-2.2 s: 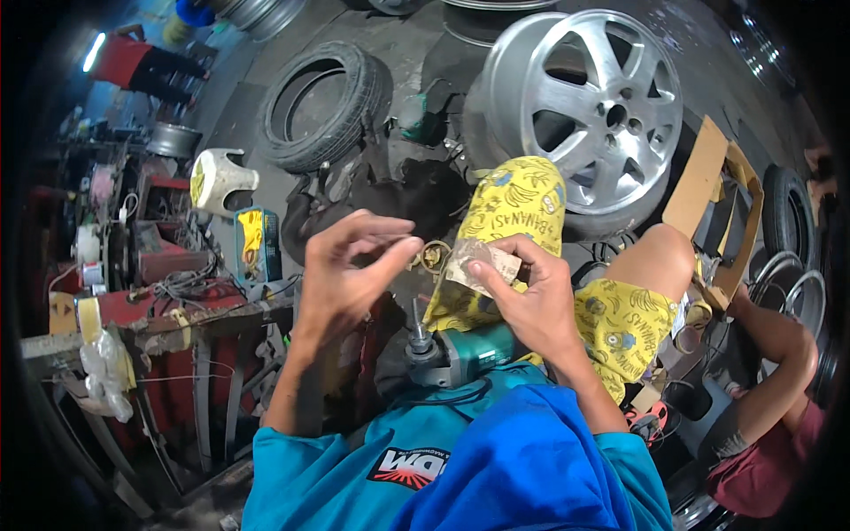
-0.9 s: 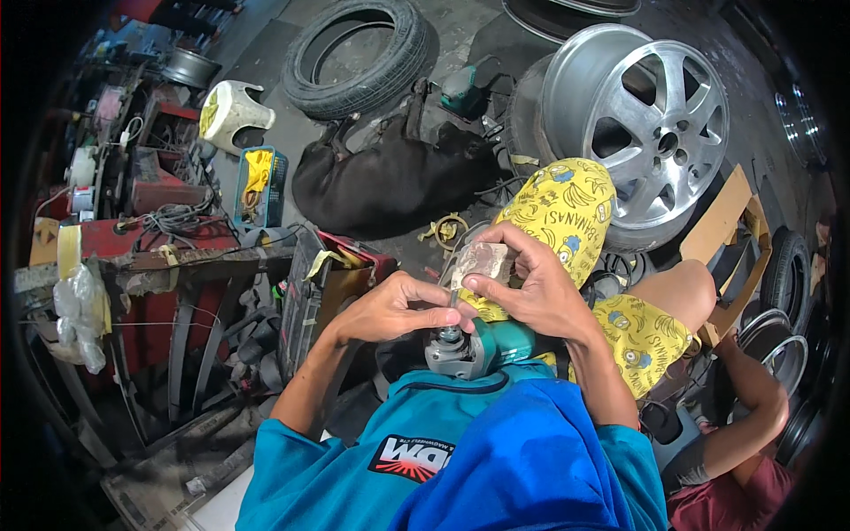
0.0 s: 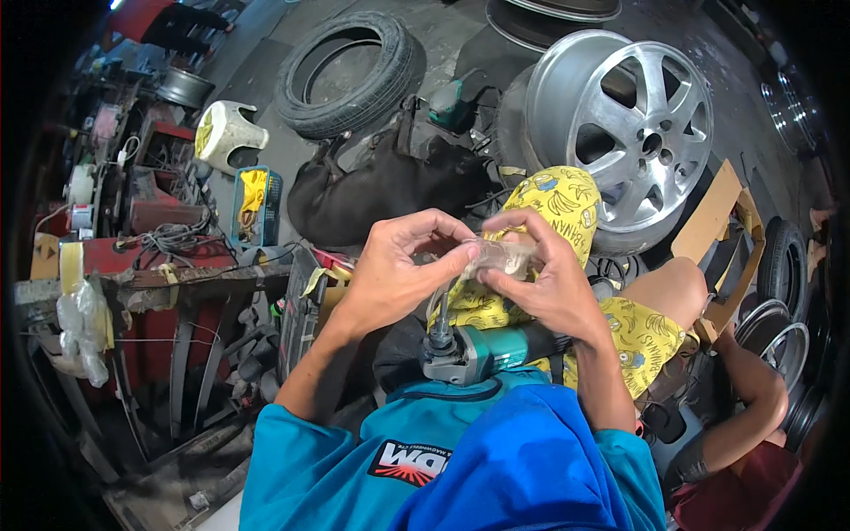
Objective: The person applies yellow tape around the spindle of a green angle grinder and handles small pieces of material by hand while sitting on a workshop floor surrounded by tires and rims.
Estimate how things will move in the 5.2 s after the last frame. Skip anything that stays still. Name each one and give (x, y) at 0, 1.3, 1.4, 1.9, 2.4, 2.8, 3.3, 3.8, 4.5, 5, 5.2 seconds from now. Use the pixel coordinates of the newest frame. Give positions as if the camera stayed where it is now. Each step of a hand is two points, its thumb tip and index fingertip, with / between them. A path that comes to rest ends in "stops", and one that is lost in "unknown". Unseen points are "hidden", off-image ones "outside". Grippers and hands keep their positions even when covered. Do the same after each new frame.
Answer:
small worn piece of sandpaper: (497, 258) (481, 277) (479, 278) (470, 254) (472, 264) (458, 265) (449, 218) (461, 220) (446, 218) (467, 253) (467, 261)
left hand: (471, 252)/(474, 241) (472, 278)/(477, 261) (473, 275)/(477, 260) (450, 253)/(452, 249) (465, 264)/(463, 257) (441, 252)/(438, 249) (439, 227)/(443, 212) (447, 232)/(454, 223) (441, 219)/(440, 202) (466, 249)/(463, 225) (464, 256)/(463, 235)
right hand: (484, 273)/(495, 224) (493, 265)/(489, 252) (494, 261)/(490, 252) (481, 262)/(489, 238) (479, 269)/(481, 253) (479, 236)/(477, 227) (478, 226)/(488, 199) (493, 221)/(493, 207) (481, 230)/(475, 218) (482, 235)/(469, 232) (476, 246)/(463, 242)

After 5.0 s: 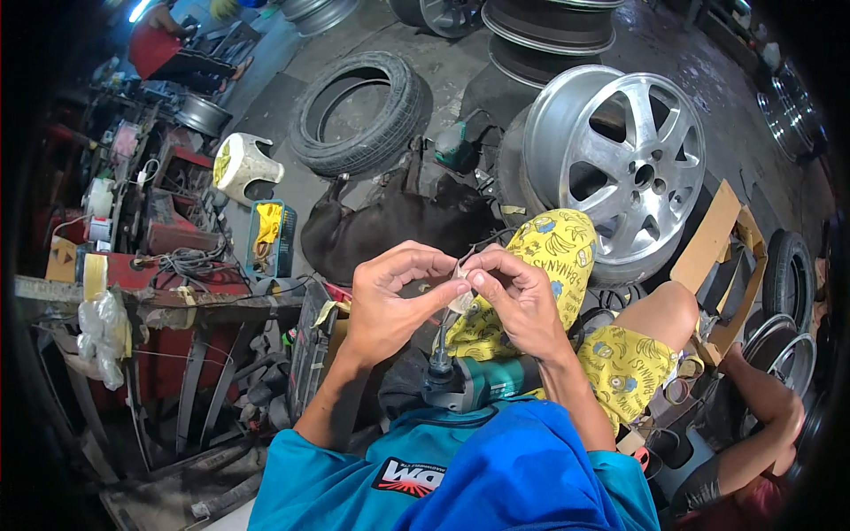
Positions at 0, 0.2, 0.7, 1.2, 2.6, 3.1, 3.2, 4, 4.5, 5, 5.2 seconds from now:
small worn piece of sandpaper: (461, 289) (461, 297) (446, 287) (435, 260) (469, 304) (468, 305) (464, 302) (459, 324) (469, 324) (465, 331) (463, 336)
left hand: (460, 286)/(457, 264) (458, 292)/(457, 273) (423, 262)/(432, 260) (415, 258)/(415, 251) (446, 307)/(439, 308) (446, 308)/(438, 310) (445, 308)/(437, 310) (430, 353)/(436, 349) (437, 361)/(436, 350) (438, 369)/(438, 359) (438, 372)/(437, 362)
right hand: (474, 273)/(463, 270) (469, 282)/(458, 279) (459, 285)/(453, 283) (485, 264)/(492, 271) (460, 317)/(463, 291) (459, 317)/(464, 291) (456, 318)/(461, 290) (451, 340)/(456, 310) (454, 346)/(451, 319) (448, 349)/(450, 340) (448, 354)/(450, 342)

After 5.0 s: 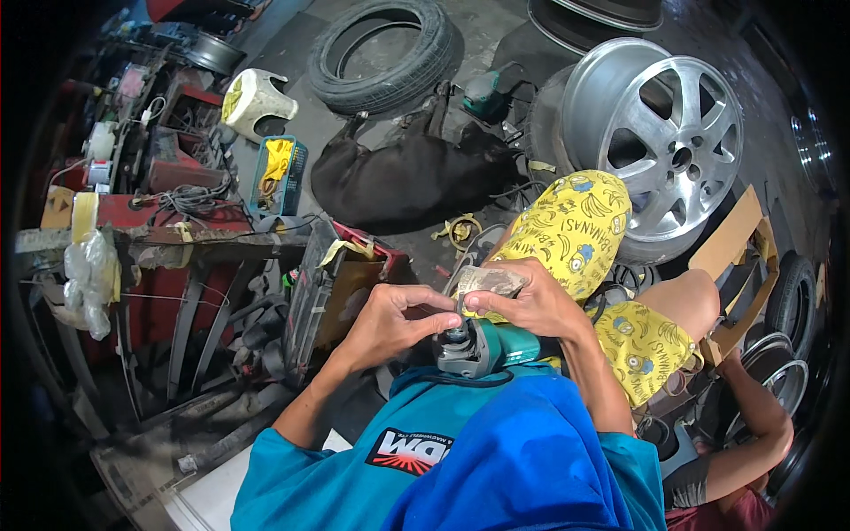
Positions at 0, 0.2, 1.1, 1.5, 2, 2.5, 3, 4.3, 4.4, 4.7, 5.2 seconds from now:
left hand: (454, 323)/(454, 312) (452, 327)/(452, 316) (455, 324)/(450, 313) (457, 301)/(463, 297) (473, 301)/(470, 290) (466, 298)/(473, 299) (465, 301)/(462, 296) (464, 296)/(460, 289) (463, 293)/(461, 288) (459, 287)/(467, 284) (466, 291)/(471, 285)
right hand: (468, 302)/(469, 293) (467, 308)/(469, 295) (468, 317)/(465, 307) (482, 301)/(480, 298) (459, 283)/(482, 268) (506, 283)/(504, 275) (464, 290)/(478, 267) (505, 314)/(521, 310) (502, 314)/(519, 309) (478, 274)/(485, 264) (476, 271)/(487, 275)

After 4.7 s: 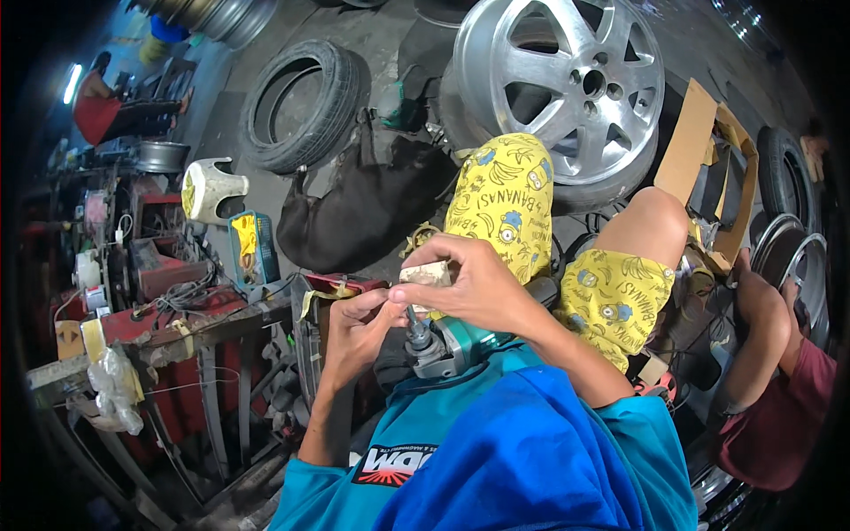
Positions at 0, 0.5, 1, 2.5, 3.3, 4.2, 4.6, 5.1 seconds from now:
small worn piece of sandpaper: (425, 276) (424, 274) (420, 288) (429, 284) (429, 287) (423, 285) (423, 291) (423, 293)
left hand: (404, 300)/(414, 294) (411, 302)/(418, 294) (410, 300)/(412, 292) (425, 299)/(428, 289) stops
right hand: (406, 285)/(418, 272) (406, 282)/(423, 281) (441, 297)/(457, 293) (440, 295)/(456, 286) (429, 291)/(439, 283) (443, 298)/(458, 303) (442, 314)/(463, 311) (443, 315)/(462, 312)

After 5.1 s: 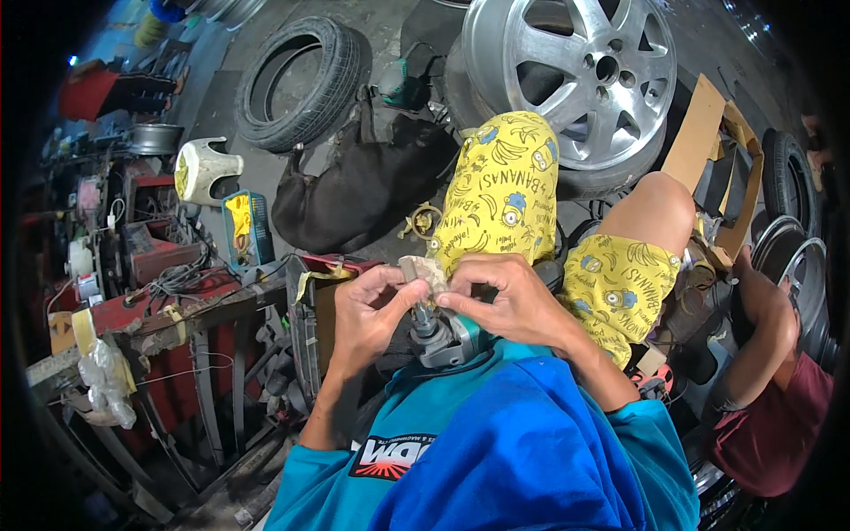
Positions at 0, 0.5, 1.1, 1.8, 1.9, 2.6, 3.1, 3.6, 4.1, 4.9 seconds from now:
left hand: (420, 286)/(420, 280) (429, 290)/(414, 289) (420, 289)/(418, 284) (432, 287)/(422, 286) (434, 289)/(422, 289) (418, 281)/(416, 269) (418, 278)/(418, 269) (422, 279)/(424, 272) (426, 284)/(408, 285) (403, 274)/(399, 284)
right hand: (445, 300)/(465, 297) (422, 309)/(451, 303) (420, 307)/(446, 303) (422, 305)/(447, 304) (421, 306)/(444, 305) (423, 300)/(441, 299) (432, 297)/(444, 297) (434, 301)/(449, 299) (418, 314)/(440, 304) (407, 307)/(418, 297)

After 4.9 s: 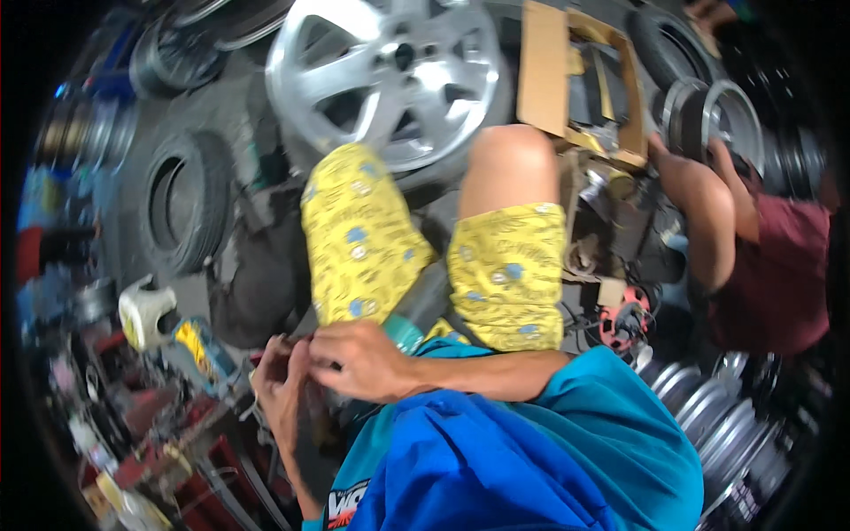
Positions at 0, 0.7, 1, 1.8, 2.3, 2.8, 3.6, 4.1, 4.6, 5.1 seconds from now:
roll of yellow tape: hidden hidden hidden (621, 180) (351, 313) (335, 345) (331, 343) (340, 309) (353, 312) (356, 313)
left hand: (301, 344)/(304, 353) (280, 358)/(285, 367) (285, 362)/(290, 366) (307, 364)/(307, 364) (326, 358)/(323, 345) (330, 358)/(335, 338) (326, 351)/(330, 331) (325, 355)/(330, 347) (324, 354)/(330, 346) (321, 354)/(321, 345)
right hand: (319, 369)/(325, 357) (383, 297)/(389, 283) (596, 193)/(592, 204) (651, 202)/(634, 196) (385, 285)/(367, 298) (355, 299)/(342, 282) (305, 325)/(297, 301) (356, 343)/(355, 329) (373, 353)/(367, 345) (358, 338)/(365, 328)

